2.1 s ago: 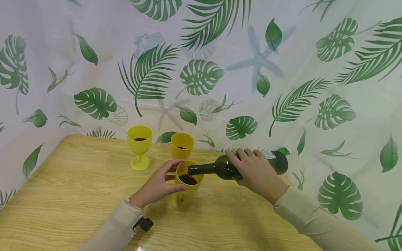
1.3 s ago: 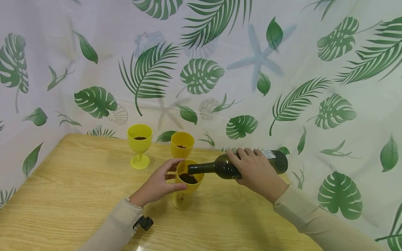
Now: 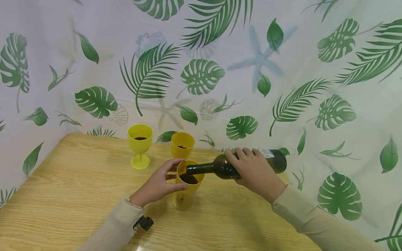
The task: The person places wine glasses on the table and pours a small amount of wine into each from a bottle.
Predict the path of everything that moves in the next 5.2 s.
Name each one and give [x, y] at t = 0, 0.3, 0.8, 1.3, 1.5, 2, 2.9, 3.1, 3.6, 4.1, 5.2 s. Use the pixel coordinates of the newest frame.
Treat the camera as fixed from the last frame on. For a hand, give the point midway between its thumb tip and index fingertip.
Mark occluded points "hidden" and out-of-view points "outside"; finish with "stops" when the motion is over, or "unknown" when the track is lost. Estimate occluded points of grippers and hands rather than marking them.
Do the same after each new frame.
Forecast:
dark green wine bottle: [237, 165] [237, 165] [236, 165] [236, 164] [236, 164] [235, 168] [228, 173] [227, 173] [222, 174] [220, 170] [245, 161]
right hand: [234, 164] [234, 164] [233, 164] [233, 165] [233, 165] [231, 166] [227, 168] [226, 169] [222, 169] [222, 167] [248, 150]

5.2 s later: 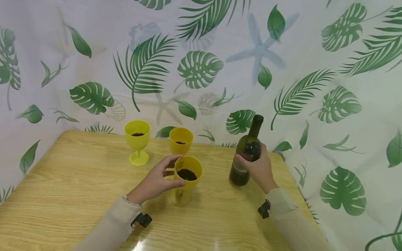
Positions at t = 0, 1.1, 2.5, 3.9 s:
dark green wine bottle: [246, 156] [268, 159] stops
golden yellow plastic goblet: [187, 177] [187, 178] [194, 179] [225, 151]
left hand: [192, 165] [193, 166] [201, 167] [231, 142]
right hand: [248, 145] [270, 148] [270, 151] [270, 152]

